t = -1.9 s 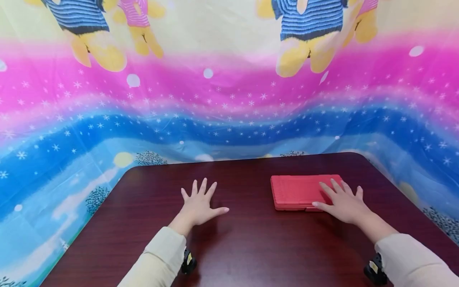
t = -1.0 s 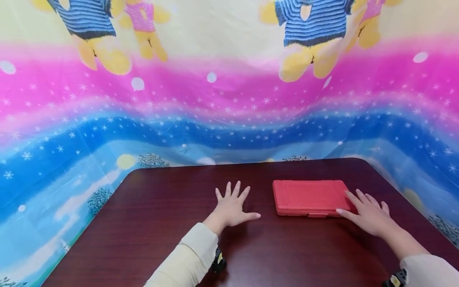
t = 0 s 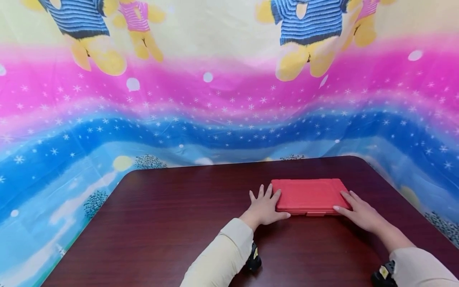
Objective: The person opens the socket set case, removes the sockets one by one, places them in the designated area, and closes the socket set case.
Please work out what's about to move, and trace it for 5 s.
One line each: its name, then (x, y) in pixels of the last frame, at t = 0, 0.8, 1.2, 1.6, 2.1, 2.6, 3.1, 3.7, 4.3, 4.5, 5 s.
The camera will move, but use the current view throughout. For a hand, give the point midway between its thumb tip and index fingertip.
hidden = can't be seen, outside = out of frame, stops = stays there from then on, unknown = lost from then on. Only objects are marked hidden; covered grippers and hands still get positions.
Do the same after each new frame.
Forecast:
red plastic socket set case: (311, 196) (307, 196) (302, 197) (294, 198) (281, 200) (264, 204) (250, 208) (237, 213) stops
right hand: (342, 199) (337, 199) (331, 201) (324, 202) (309, 204) (294, 207) (280, 211) (266, 217) (268, 217) (265, 221) (253, 234)

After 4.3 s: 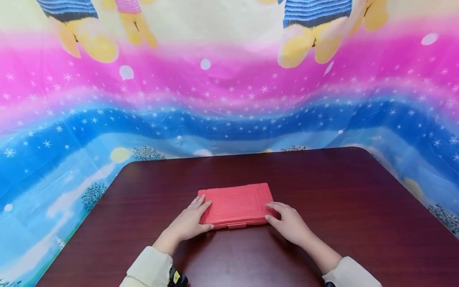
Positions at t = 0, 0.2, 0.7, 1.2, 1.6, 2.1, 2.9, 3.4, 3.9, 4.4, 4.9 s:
left hand: (214, 215) (214, 215) (215, 215) (215, 215) (214, 215) (213, 213) (211, 211) (210, 212) (207, 218) stops
right hand: (268, 211) (265, 214) (252, 227) (249, 231) (248, 229) (247, 224) (239, 221) (239, 225) (240, 238) (269, 217) (267, 218)

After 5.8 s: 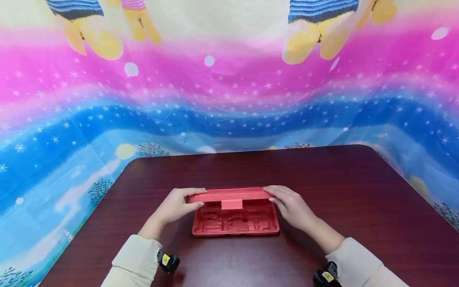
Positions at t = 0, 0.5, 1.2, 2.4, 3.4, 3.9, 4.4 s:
red plastic socket set case: (235, 211) (233, 211) (232, 212) (232, 214) (233, 221) stops
left hand: (207, 198) (192, 202) (201, 221) (204, 226) (205, 230) unknown
right hand: (270, 196) (267, 186) (265, 178) (265, 165) (266, 179) stops

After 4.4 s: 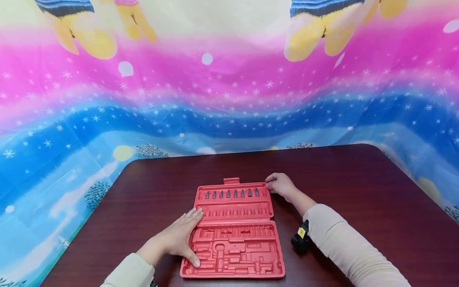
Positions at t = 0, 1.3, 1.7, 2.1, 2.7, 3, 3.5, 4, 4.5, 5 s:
small metal bit socket: (257, 193) (257, 193) (256, 192) (256, 192) (256, 190) (255, 190) (259, 187) (274, 191) (286, 200) (293, 206)
right hand: (269, 183) (258, 187) (258, 188) (259, 188) (258, 189) (259, 189) (265, 185) (280, 187) (292, 195) (295, 201)

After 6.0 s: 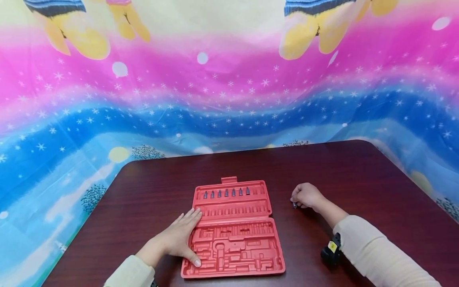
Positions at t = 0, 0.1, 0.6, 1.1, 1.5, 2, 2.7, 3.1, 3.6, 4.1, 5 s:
right hand: (295, 201) (295, 200) (296, 200) (295, 200) (294, 199) (292, 199) (290, 199) (291, 196) (283, 189) (266, 187) (250, 183)

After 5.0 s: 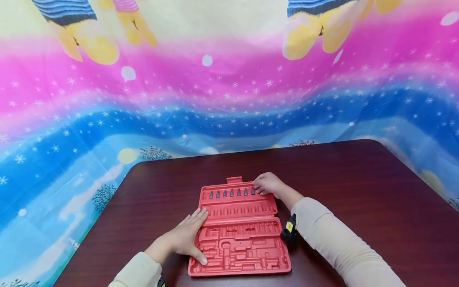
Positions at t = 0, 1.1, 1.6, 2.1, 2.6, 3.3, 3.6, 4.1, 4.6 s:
small metal bit socket: (253, 191) (253, 191) (252, 191) (253, 189) (256, 186) (264, 185) (272, 185) (285, 186) (296, 189)
right hand: (256, 183) (254, 185) (253, 190) (254, 188) (256, 183) (265, 180) (274, 180) (287, 181) (298, 183)

